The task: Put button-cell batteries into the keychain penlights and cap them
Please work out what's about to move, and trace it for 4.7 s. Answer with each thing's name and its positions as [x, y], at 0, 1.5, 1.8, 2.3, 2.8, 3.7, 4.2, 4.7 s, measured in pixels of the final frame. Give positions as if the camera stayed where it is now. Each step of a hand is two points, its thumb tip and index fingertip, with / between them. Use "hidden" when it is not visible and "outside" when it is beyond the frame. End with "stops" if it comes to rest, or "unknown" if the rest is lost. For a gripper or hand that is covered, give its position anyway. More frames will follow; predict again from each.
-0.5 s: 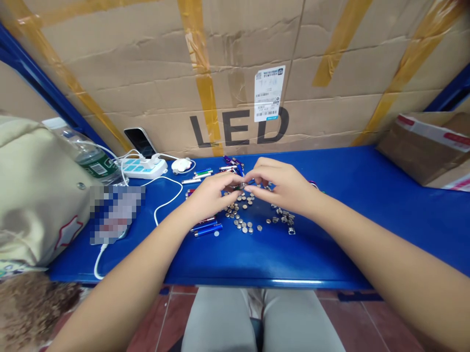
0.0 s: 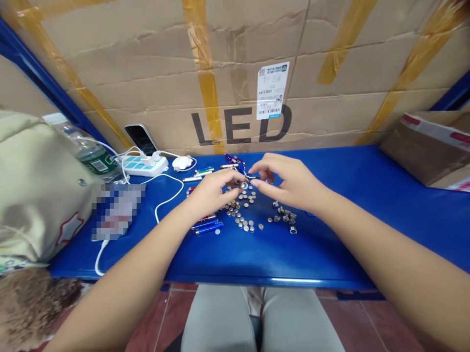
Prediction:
left hand: [241, 188]/[248, 184] [225, 182]/[235, 180] [227, 184]/[234, 186] [242, 179]/[238, 186] [249, 193]/[247, 197] [247, 193]/[252, 193] [249, 195]/[252, 195] [242, 190]/[238, 182]
right hand: [253, 181]/[250, 177] [255, 202]/[252, 202] [255, 202]/[252, 203] [252, 189]/[252, 188] [248, 190]/[248, 187] [248, 193]/[247, 189] [250, 191]/[250, 191] [255, 195]/[253, 195]

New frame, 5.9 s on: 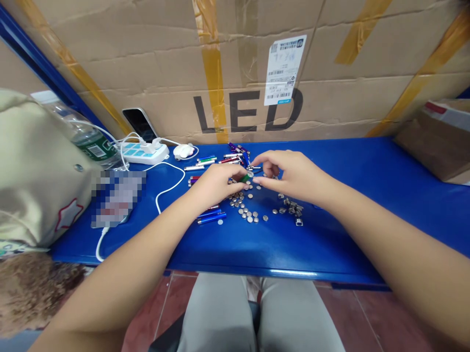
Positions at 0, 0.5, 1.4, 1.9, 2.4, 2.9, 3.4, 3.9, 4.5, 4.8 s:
green penlight: [245, 179] [243, 180] [244, 181] [245, 181] [247, 178] [249, 171] [255, 168] [252, 168] [251, 173] [250, 173]
silver end cap with loop: hidden hidden hidden [271, 187] [258, 171] [260, 165] [264, 160] [264, 165] [262, 168] [262, 169]
left hand: [247, 186]/[247, 182] [246, 187]/[245, 184] [247, 188]/[246, 185] [248, 188]/[249, 185] [250, 185]/[255, 181] [252, 177]/[252, 179] [257, 170]/[261, 182] [249, 173]/[251, 167] [253, 179]/[253, 184] [251, 178]/[254, 174]
right hand: [257, 178]/[252, 170] [264, 184]/[261, 184] [283, 189]/[283, 190] [274, 193]/[273, 196] [259, 170]/[260, 172] [260, 161]/[264, 170] [264, 155]/[272, 169] [262, 161]/[272, 177] [262, 167]/[270, 176] [258, 165]/[277, 177]

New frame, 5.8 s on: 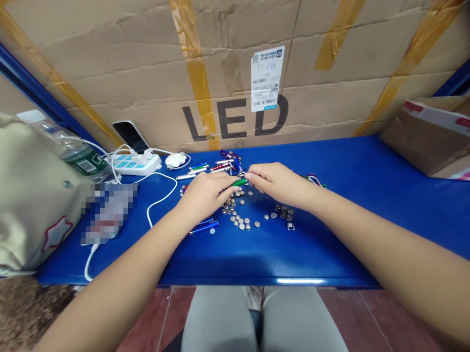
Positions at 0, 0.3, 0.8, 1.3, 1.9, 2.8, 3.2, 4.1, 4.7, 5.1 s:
green penlight: [239, 183] [240, 179] [239, 182] [240, 180] [237, 179] [241, 182] [242, 181] [241, 175] [240, 194] [239, 199]
silver end cap with loop: [248, 179] [250, 177] [250, 178] [249, 177] [249, 172] [251, 177] [252, 177] [252, 170] [251, 192] [253, 199]
green carabiner clip: hidden hidden hidden hidden hidden hidden hidden [290, 189] [263, 205] [264, 202]
left hand: [236, 187]/[242, 182] [235, 182]/[237, 177] [240, 186]/[247, 182] [239, 185]/[241, 180] [242, 184]/[245, 181] [241, 187]/[246, 183] [238, 185]/[240, 178] [240, 181]/[243, 173] [250, 201]/[254, 191] [242, 198]/[250, 199]
right hand: [245, 173]/[257, 186] [245, 171]/[253, 184] [246, 176]/[262, 185] [244, 168]/[259, 189] [248, 166]/[259, 182] [249, 176]/[266, 184] [251, 176]/[266, 187] [298, 194]/[308, 197] [262, 207]/[272, 205] [256, 198]/[270, 201]

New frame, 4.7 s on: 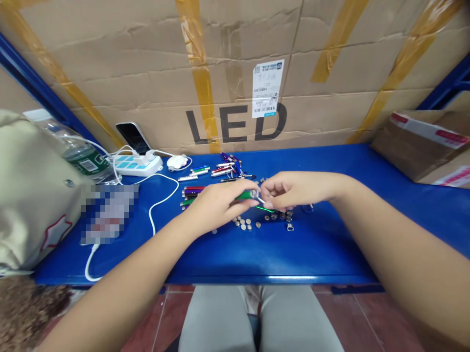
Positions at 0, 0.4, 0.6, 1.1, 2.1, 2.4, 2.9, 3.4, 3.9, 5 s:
green penlight: [243, 196] [242, 200] [238, 193] [236, 189] [240, 188] [237, 183] [231, 182] [231, 176] [222, 172] [219, 176]
silver end cap with loop: [253, 194] [255, 201] [250, 189] [246, 182] [249, 181] [246, 177] [245, 179] [243, 177] [235, 174] [233, 173]
green carabiner clip: [265, 206] [266, 203] [254, 197] [248, 202] [249, 175] [250, 173] [255, 178] [250, 180] [242, 177] [239, 176]
left hand: [252, 203]/[257, 193] [244, 199]/[252, 201] [246, 195]/[242, 202] [249, 193]/[236, 203] [248, 191]/[242, 201] [247, 183]/[245, 196] [238, 184]/[238, 184] [228, 176]/[233, 173] [220, 173]/[221, 169] [196, 196]/[199, 195]
right hand: [264, 207]/[273, 206] [259, 199]/[271, 202] [252, 203]/[256, 203] [251, 203]/[257, 206] [253, 180]/[258, 181] [253, 178]/[259, 180] [258, 183]/[266, 188] [257, 176]/[262, 182] [262, 173]/[262, 178] [265, 180]/[264, 183]

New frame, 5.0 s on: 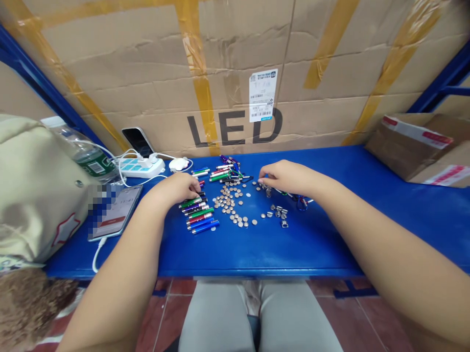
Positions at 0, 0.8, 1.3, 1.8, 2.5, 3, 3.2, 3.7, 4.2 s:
black penlight: hidden [221, 182] [223, 186] [230, 187] [226, 182] [227, 183] [230, 187] [233, 187] [233, 184]
silver button-cell battery: hidden hidden [241, 201] [238, 186] hidden hidden hidden hidden hidden
silver button-cell battery: hidden hidden hidden hidden hidden [250, 193] [248, 187] [242, 187] [240, 183]
left hand: [197, 196]/[199, 195] [226, 188]/[227, 186] [229, 191]/[228, 189] [236, 191]/[238, 189] [232, 187]/[233, 183] [233, 190]/[234, 187] [234, 193]/[237, 189] [238, 196]/[241, 192] [237, 188]/[243, 182]
right hand: [261, 180]/[261, 183] [268, 194]/[273, 198] [244, 203]/[242, 203] [241, 187]/[238, 184] [251, 193]/[248, 195] [254, 193]/[252, 195] [250, 187]/[250, 189] [243, 185]/[245, 184] [248, 189]/[239, 187]

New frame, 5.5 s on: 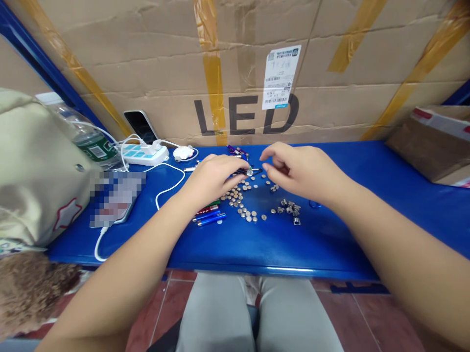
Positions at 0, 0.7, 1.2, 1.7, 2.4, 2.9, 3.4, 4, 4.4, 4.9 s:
silver button-cell battery: hidden hidden hidden hidden hidden [256, 162] [247, 172] hidden hidden hidden
silver end cap with loop: hidden hidden hidden hidden hidden hidden hidden [268, 180] [254, 168] [255, 172]
right hand: [267, 167]/[259, 161] [252, 186]/[252, 185] [255, 179]/[254, 179] [252, 175]/[248, 171] [251, 184]/[246, 182] [258, 165]/[256, 166] [252, 173]/[248, 175] [273, 184]/[270, 187] [257, 170]/[258, 170] [260, 174]/[259, 176]

